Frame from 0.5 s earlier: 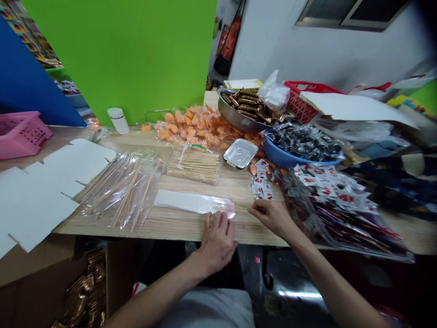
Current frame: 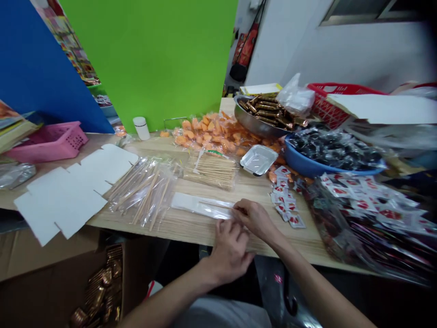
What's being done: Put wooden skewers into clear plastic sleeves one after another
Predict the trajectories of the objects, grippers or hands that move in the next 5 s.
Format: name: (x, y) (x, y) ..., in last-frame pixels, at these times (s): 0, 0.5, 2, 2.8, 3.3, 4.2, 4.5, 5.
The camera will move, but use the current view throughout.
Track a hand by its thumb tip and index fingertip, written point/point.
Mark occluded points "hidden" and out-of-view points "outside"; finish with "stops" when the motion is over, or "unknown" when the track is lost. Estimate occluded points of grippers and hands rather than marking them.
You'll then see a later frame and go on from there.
small bunch of wooden skewers: (218, 209) (216, 207) (222, 227) (207, 265) (207, 267) (208, 272) (216, 281) (211, 287)
clear plastic sleeve: (205, 207) (209, 209) (224, 230) (209, 265) (239, 258) (211, 273) (218, 282) (214, 287)
left hand: (249, 247)/(246, 232) (188, 202)/(189, 206) (235, 224)/(230, 239) (241, 238)/(248, 242) (239, 251)/(252, 259) (233, 221)/(232, 226) (227, 226)/(223, 230) (222, 238)/(223, 239)
right hand: (236, 211)/(233, 212) (235, 211)/(234, 214) (247, 216)/(247, 201) (246, 233)/(244, 235) (250, 246)/(241, 248) (264, 237)/(259, 233) (232, 231)/(233, 236) (231, 241)/(229, 242)

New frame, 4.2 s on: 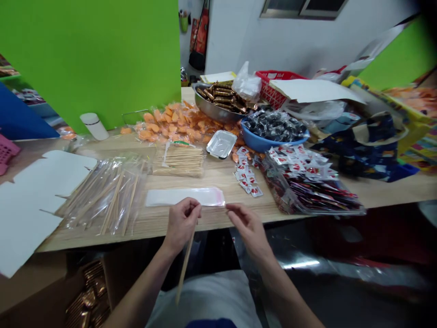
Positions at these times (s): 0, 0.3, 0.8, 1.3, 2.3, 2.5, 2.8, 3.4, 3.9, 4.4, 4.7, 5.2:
small bunch of wooden skewers: (186, 260) (194, 265) (191, 272) (187, 276) (120, 189) stops
clear plastic sleeve: (187, 260) (196, 265) (193, 271) (189, 276) (120, 189) stops
small bunch of wooden skewers: hidden hidden hidden hidden hidden (180, 162) (191, 165) (198, 194) (217, 197) (235, 201) (229, 199) (228, 198)
left hand: (201, 207)/(201, 211) (197, 213)/(194, 218) (194, 225)/(195, 225) (195, 231)/(193, 225) (149, 183)/(151, 177) (174, 191)/(177, 192) (195, 183)/(197, 188) (196, 184)/(198, 191) (202, 191)/(208, 194) (228, 229)/(222, 213) stops
right hand: (229, 213)/(225, 211) (201, 216)/(203, 221) (203, 225)/(200, 227) (198, 230)/(201, 230) (186, 165)/(184, 167) (190, 163)/(188, 165) (199, 165)/(199, 171) (203, 196)/(208, 200) (224, 197)/(229, 204) (245, 201)/(248, 207) (237, 198)/(240, 205) (239, 198)/(242, 204)

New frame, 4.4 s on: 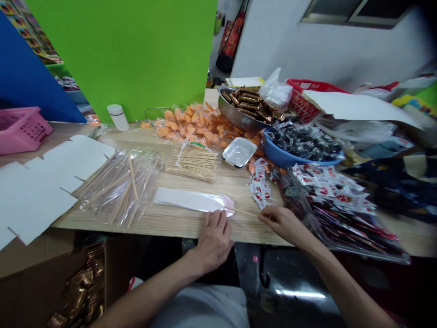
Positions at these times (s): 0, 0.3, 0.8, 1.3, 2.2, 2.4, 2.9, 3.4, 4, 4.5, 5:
small bunch of wooden skewers: (247, 213) (240, 210) (239, 209) (212, 203) (216, 196) (232, 192) (217, 213) (209, 219) (197, 230) (195, 258) (190, 262)
clear plastic sleeve: (195, 201) (195, 201) (194, 201) (192, 200) (204, 201) (225, 194) (215, 221) (207, 227) (194, 244) (196, 260) (213, 264)
left hand: (234, 243)/(231, 223) (237, 247)/(230, 225) (235, 246)/(230, 224) (235, 246)/(231, 224) (168, 196)/(171, 199) (175, 192)/(173, 189) (217, 213)/(210, 226) (221, 215)/(215, 231) (220, 219)/(218, 224) (221, 226)/(224, 229) (216, 247)/(222, 256)
right hand: (258, 216)/(260, 222) (249, 212)/(251, 219) (252, 212)/(254, 219) (231, 206)/(225, 202) (236, 201)/(234, 206) (246, 200)/(245, 206) (231, 206)/(228, 206) (228, 203)/(221, 188) (224, 210)/(221, 201) (222, 219)/(220, 223) (226, 241)/(220, 245)

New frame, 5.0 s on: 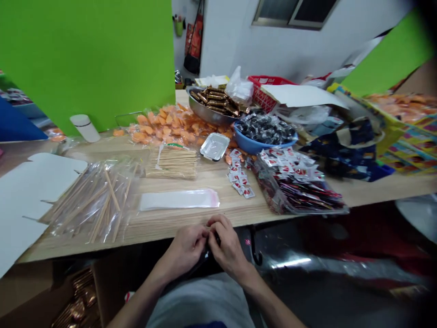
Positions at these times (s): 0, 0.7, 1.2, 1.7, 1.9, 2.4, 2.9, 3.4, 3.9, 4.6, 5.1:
small bunch of wooden skewers: (181, 258) (175, 266) (193, 272) (195, 276) (196, 278) (138, 246) (131, 226) (125, 208) stops
clear plastic sleeve: (203, 255) (177, 266) (197, 269) (197, 275) (198, 278) (139, 245) (119, 219) (125, 210) stops
small bunch of wooden skewers: hidden hidden hidden hidden hidden hidden hidden (179, 165) (196, 199) (208, 209) (207, 211)
left hand: (203, 239)/(210, 246) (194, 216)/(195, 219) (194, 220)/(191, 222) (190, 231)/(190, 232) (188, 230)/(190, 232) (155, 198)/(154, 190) (140, 179)/(140, 171) (179, 191)/(181, 195) (191, 190)/(195, 196) (203, 203)/(199, 205) (209, 208)/(207, 210)
right hand: (212, 231)/(207, 236) (241, 213)/(236, 212) (196, 221)/(199, 224) (201, 229)/(197, 235) (201, 230)/(196, 235) (192, 197)/(194, 198) (181, 170)/(179, 171) (188, 165)/(186, 169) (214, 198)/(213, 202) (229, 193)/(224, 198) (212, 212)/(214, 217)

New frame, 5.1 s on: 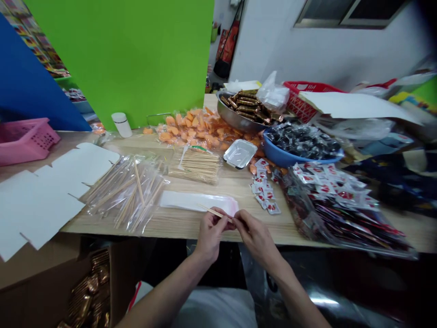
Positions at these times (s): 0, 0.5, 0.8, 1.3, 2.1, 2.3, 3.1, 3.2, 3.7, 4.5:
small bunch of wooden skewers: (227, 219) (254, 212) (255, 212) (211, 202) (224, 197) (237, 194) (234, 219) (224, 223) (213, 232) (198, 272)
clear plastic sleeve: (199, 202) (199, 202) (199, 202) (196, 202) (212, 204) (229, 198) (231, 222) (223, 226) (213, 235) (201, 272)
left hand: (231, 215)/(228, 218) (243, 241)/(242, 226) (244, 245)/(241, 220) (245, 245)/(243, 223) (177, 198)/(178, 201) (179, 196)/(180, 198) (221, 226)/(218, 237) (223, 226)/(222, 237) (226, 227)/(226, 238) (224, 237)/(239, 233)
right hand: (233, 220)/(234, 226) (261, 212)/(268, 221) (266, 213)/(276, 222) (227, 204)/(224, 200) (241, 203)/(244, 209) (255, 204)/(257, 212) (253, 191)/(243, 196) (241, 198)/(230, 201) (235, 217)/(235, 209) (234, 227)/(226, 229)

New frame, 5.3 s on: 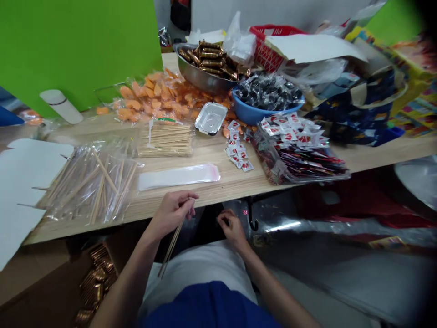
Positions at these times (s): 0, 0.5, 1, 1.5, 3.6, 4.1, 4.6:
small bunch of wooden skewers: (172, 244) (171, 244) (179, 239) (182, 247) hidden hidden hidden
clear plastic sleeve: (173, 244) (172, 244) (182, 238) (185, 245) hidden hidden hidden
bundle of sleeved skewers: (92, 182) (92, 182) (92, 182) (92, 182) (93, 180) (82, 179) (71, 181)
left hand: (195, 202)/(200, 201) (191, 200)/(196, 200) (192, 189)/(195, 192) (186, 201)/(191, 196) (103, 188)/(82, 167) (85, 183)/(74, 174) (85, 181)/(81, 165)
right hand: (221, 217)/(219, 221) (226, 208)/(225, 210) (198, 195)/(200, 197) (191, 200)/(191, 200) unknown

